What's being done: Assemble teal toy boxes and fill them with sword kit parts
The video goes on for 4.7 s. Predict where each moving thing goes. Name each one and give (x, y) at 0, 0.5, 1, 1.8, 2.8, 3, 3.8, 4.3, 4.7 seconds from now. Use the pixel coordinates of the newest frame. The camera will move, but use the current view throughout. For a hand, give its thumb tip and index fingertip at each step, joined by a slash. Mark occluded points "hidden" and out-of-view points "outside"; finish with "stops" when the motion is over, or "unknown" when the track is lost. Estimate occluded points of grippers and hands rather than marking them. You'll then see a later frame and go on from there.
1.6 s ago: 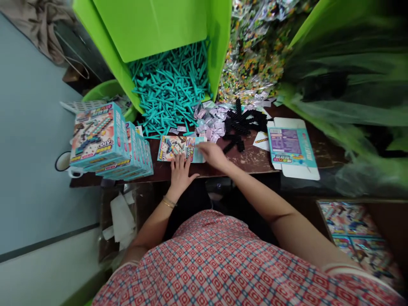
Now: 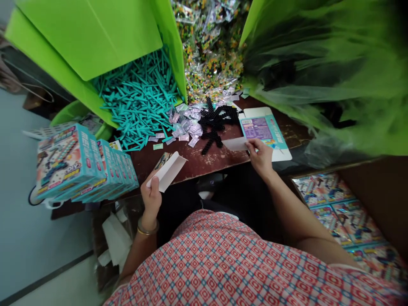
teal printed toy box: (167, 170) (162, 167) (155, 166) (163, 159) (170, 164) stops
folded white instruction leaflet: (235, 144) (154, 172) (142, 168) hidden hidden hidden hidden hidden hidden
black sword-shaped plate: hidden hidden hidden hidden (164, 143) (152, 140) (146, 157) (142, 161) (145, 165)
clear bag of colorful beads: hidden hidden hidden hidden hidden (205, 87) (151, 150) (147, 151) (148, 153)
left hand: (155, 176)/(161, 171) (150, 169)/(160, 170) (142, 164)/(153, 171) (179, 166)/(178, 156) (165, 135)/(175, 132) (137, 133)/(158, 127) (131, 152)/(149, 145) (143, 150)/(150, 149) (153, 157)/(151, 155)
right hand: (246, 143)/(244, 145) (175, 174)/(170, 176) (162, 169)/(155, 172) (166, 124)/(166, 123) (187, 92)/(184, 91) (198, 82)/(198, 84) (145, 147)/(158, 151) (147, 153)/(157, 155) (163, 119)/(165, 113)

